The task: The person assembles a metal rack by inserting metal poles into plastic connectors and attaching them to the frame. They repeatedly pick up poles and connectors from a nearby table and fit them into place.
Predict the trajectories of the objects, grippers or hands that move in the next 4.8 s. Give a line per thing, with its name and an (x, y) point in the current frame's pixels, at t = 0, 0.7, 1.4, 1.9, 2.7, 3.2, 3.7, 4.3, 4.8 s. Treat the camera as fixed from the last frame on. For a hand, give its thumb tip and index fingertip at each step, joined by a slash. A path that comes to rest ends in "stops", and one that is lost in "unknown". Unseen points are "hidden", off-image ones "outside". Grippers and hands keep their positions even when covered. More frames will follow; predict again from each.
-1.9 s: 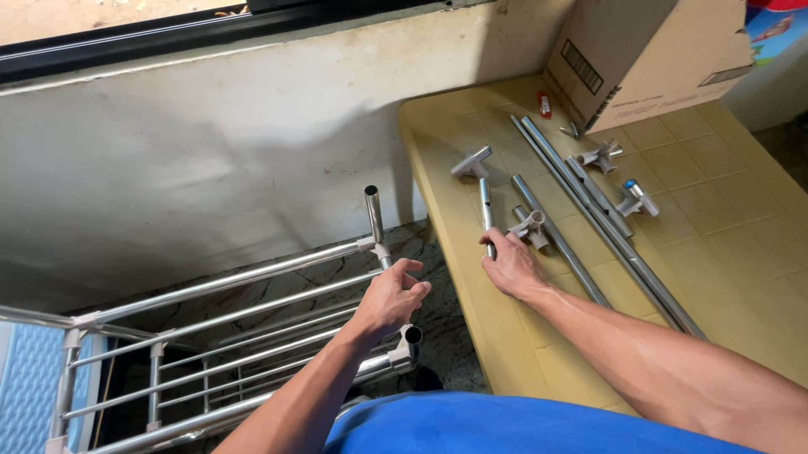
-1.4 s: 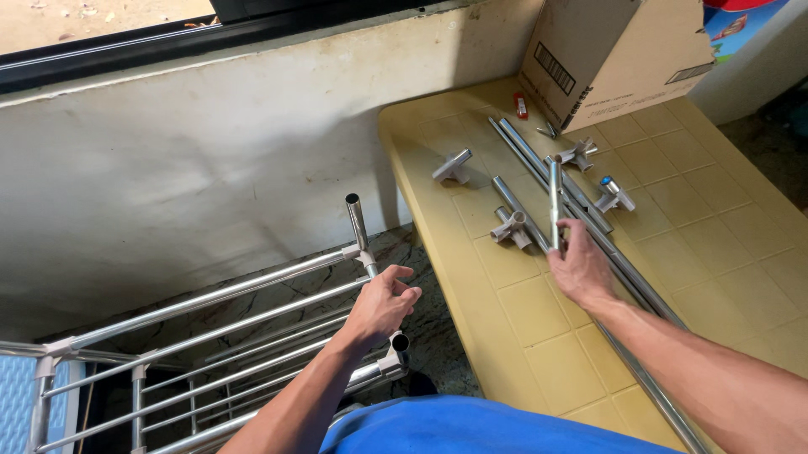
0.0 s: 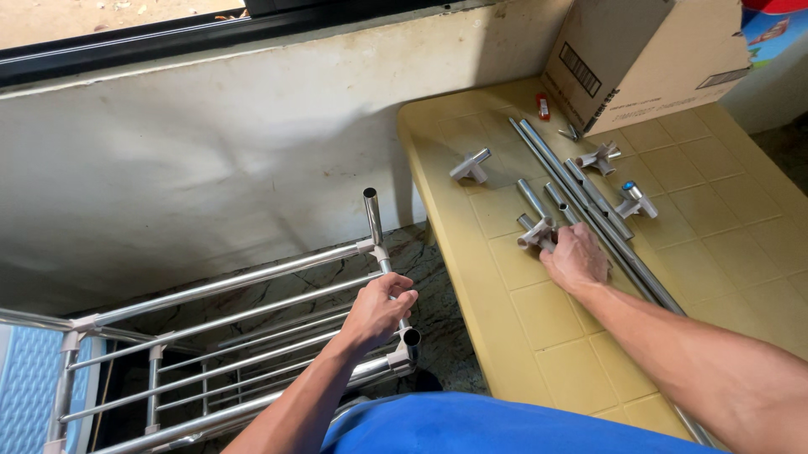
short metal tube with holes: (568, 214) (568, 214) (568, 214) (568, 214) (599, 238) (553, 243) (406, 297) (369, 309) (387, 310)
grey plastic connector with metal stub: (537, 233) (532, 253) (443, 253) (429, 255) (399, 249) (370, 236) (330, 225) (315, 207) (340, 204)
long steel pole: (605, 304) (605, 304) (605, 304) (626, 330) (605, 323) stops
left hand: (412, 292)/(408, 285) (436, 277)/(435, 269) (427, 239)/(437, 248) (414, 240)/(423, 250) (383, 236)/(402, 239) (354, 229)/(371, 228) (309, 215)/(333, 216) (293, 199)/(317, 195) (318, 194)/(344, 190)
right hand: (544, 254)/(562, 241) (547, 272)/(548, 261) (460, 275)/(463, 257) (556, 254)/(563, 245) (599, 269)/(606, 239) (560, 258)/(564, 238) (437, 281)/(440, 265) (421, 286)/(429, 267) (430, 284)/(440, 259)

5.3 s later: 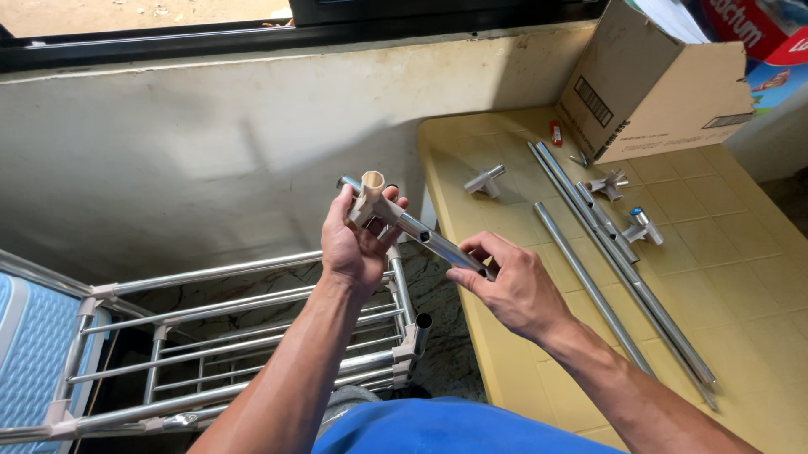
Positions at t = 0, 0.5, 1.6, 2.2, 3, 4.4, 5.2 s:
short metal tube with holes: (442, 246) (449, 248) (454, 254) (450, 253) (467, 247) (463, 243) (465, 226)
grey plastic connector with metal stub: (371, 202) (371, 210) (369, 219) (388, 206) (385, 218) (383, 222) (388, 230)
left hand: (344, 189)/(372, 186) (348, 192)/(373, 187) (350, 198)/(371, 198) (358, 211)/(385, 204) (362, 207)/(387, 204) (363, 207)/(382, 203) (364, 215)/(386, 210)
right hand: (448, 275)/(458, 260) (459, 272)/(465, 251) (460, 278)/(464, 269) (466, 272)/(467, 285) (474, 272)/(483, 252) (476, 267)/(481, 247) (482, 243)/(482, 224)

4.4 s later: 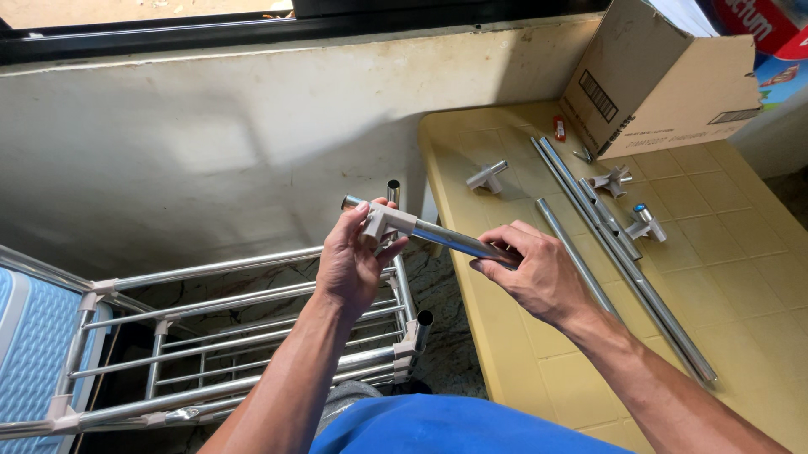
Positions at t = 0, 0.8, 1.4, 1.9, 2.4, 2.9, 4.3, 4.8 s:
short metal tube with holes: (463, 243) (466, 226) (456, 257) (443, 264) (464, 268) (518, 277) (542, 270) (533, 265)
grey plastic connector with metal stub: (383, 221) (387, 228) (376, 236) (368, 230) (405, 233) (425, 235) (477, 205) (478, 224)
left hand: (362, 206)/(382, 201) (363, 214)/(385, 208) (362, 216)/(378, 209) (354, 203)/(373, 207) (398, 209)/(411, 212) (416, 206)/(427, 216) (478, 189)/(477, 199) (476, 209)/(477, 221)
right hand: (476, 266)/(481, 247) (483, 242)/(482, 223) (466, 271)/(461, 273) (459, 280)/(452, 285) (462, 285)/(459, 268) (516, 287)/(520, 272) (520, 236)/(515, 241) (505, 228)/(500, 230)

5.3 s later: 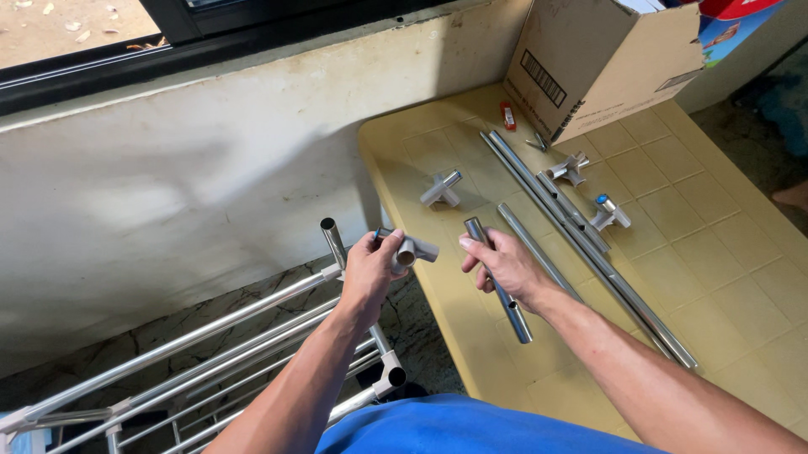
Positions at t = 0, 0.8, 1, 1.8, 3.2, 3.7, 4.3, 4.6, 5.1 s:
short metal tube with holes: (499, 280) (482, 290) (475, 285) (411, 280) (416, 296) (422, 294) (430, 298) (430, 301) (418, 296)
grey plastic connector with metal stub: (407, 250) (392, 247) (382, 241) (341, 245) (339, 225) (332, 228) (337, 228) (333, 227) (344, 221)
left hand: (397, 231)/(404, 243) (376, 225)/(386, 234) (370, 225)/(375, 217) (330, 230)/(336, 217) (338, 242)/(325, 209) (321, 236)/(314, 216) (319, 231)/(324, 217) (298, 226)/(304, 205) (308, 237)/(320, 226)
right hand: (465, 240)/(462, 243) (439, 257)/(441, 252) (429, 255)/(429, 249) (389, 280)/(380, 271) (377, 260)/(362, 249) (361, 255)/(351, 237) (352, 262)/(362, 277) (356, 256)/(360, 269) (352, 262)/(358, 246)

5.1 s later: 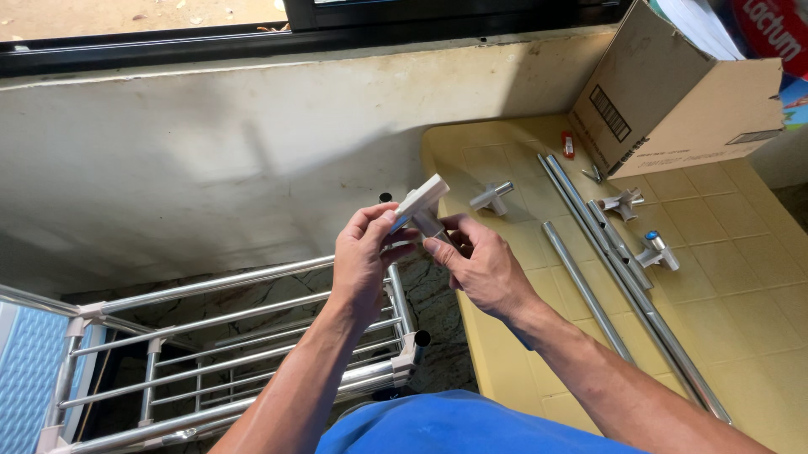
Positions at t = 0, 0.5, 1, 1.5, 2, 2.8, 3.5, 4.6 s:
short metal tube with holes: (478, 288) (480, 292) (472, 288) (454, 263) (445, 267) (460, 295) (434, 271) (465, 280)
grey plastic connector with metal stub: (420, 207) (424, 206) (423, 205) (407, 218) (407, 218) (384, 216) (360, 204) (295, 201)
left hand: (387, 214)/(397, 208) (391, 216)/(399, 209) (389, 211)/(402, 208) (375, 205)/(394, 207) (382, 204)/(393, 212) (346, 206)/(393, 215) (323, 199)/(366, 201) (263, 187)/(296, 191)
right hand: (426, 242)/(430, 232) (429, 250)/(436, 231) (432, 249)/(432, 232) (421, 265)/(426, 238) (419, 262)/(412, 255) (411, 277)/(413, 263) (419, 274)/(416, 280) (453, 275)/(446, 264)

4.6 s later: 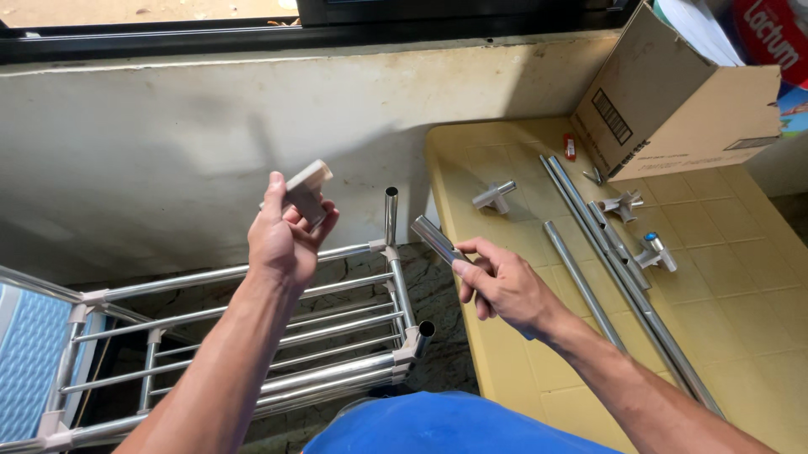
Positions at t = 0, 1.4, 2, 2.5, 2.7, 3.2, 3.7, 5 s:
short metal tube with holes: (468, 272) (437, 289) (434, 301) (449, 318) (445, 317) (436, 302) (444, 297) (445, 305)
grey plastic connector with metal stub: (304, 192) (351, 242) (348, 248) (351, 251) (350, 252) (342, 247) (357, 243) (361, 242)
left hand: (274, 176)/(305, 182) (339, 225)/(352, 208) (335, 233)/(349, 215) (338, 234)/(354, 220) (337, 234)/(353, 223) (329, 229)/(345, 221) (363, 238)/(363, 223) (368, 235)/(368, 218)
right hand: (457, 267)/(450, 257) (433, 296)/(424, 279) (424, 311)/(420, 308) (426, 313)/(423, 315) (431, 319)/(424, 308) (439, 321)/(436, 305) (452, 296)/(445, 312) (454, 291)/(434, 321)

